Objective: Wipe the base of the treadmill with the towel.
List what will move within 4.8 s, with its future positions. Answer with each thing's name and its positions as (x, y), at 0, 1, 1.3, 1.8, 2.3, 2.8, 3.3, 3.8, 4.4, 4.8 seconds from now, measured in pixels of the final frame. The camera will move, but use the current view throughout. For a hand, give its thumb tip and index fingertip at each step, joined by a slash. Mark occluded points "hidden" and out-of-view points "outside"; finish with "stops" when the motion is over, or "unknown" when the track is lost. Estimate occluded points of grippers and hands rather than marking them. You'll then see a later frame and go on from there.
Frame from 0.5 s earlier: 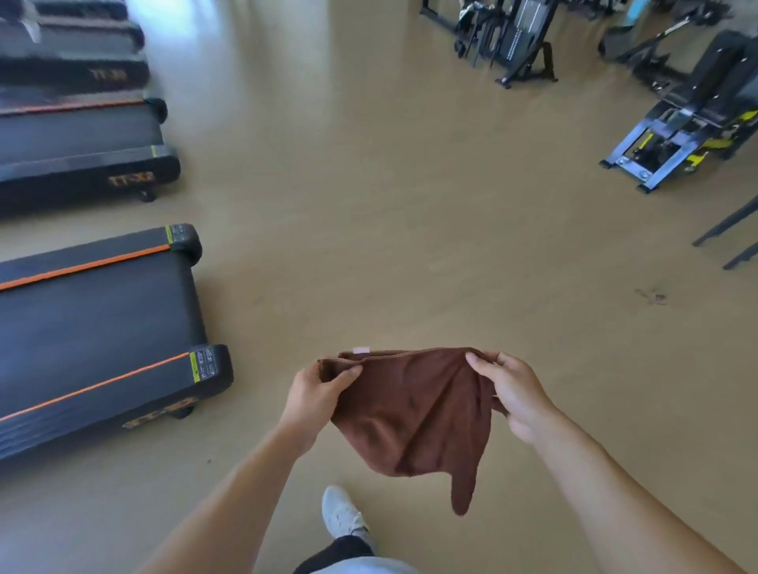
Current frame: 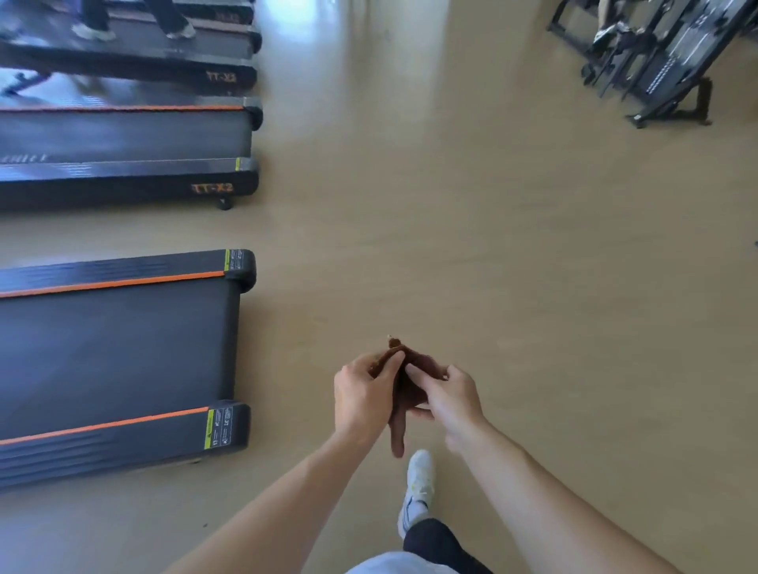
brown towel: (404, 385) (309, 97) (308, 69) (271, 13) outside outside outside outside outside outside
left hand: (396, 354)/(403, 369) (298, 67)/(305, 94) (286, 62)/(291, 70) (261, 5)/(263, 2) outside outside outside outside outside outside
right hand: (408, 369)/(416, 374) (315, 93)/(315, 87) (303, 53)/(300, 48) (282, 15)/(272, 7) outside outside outside outside outside outside

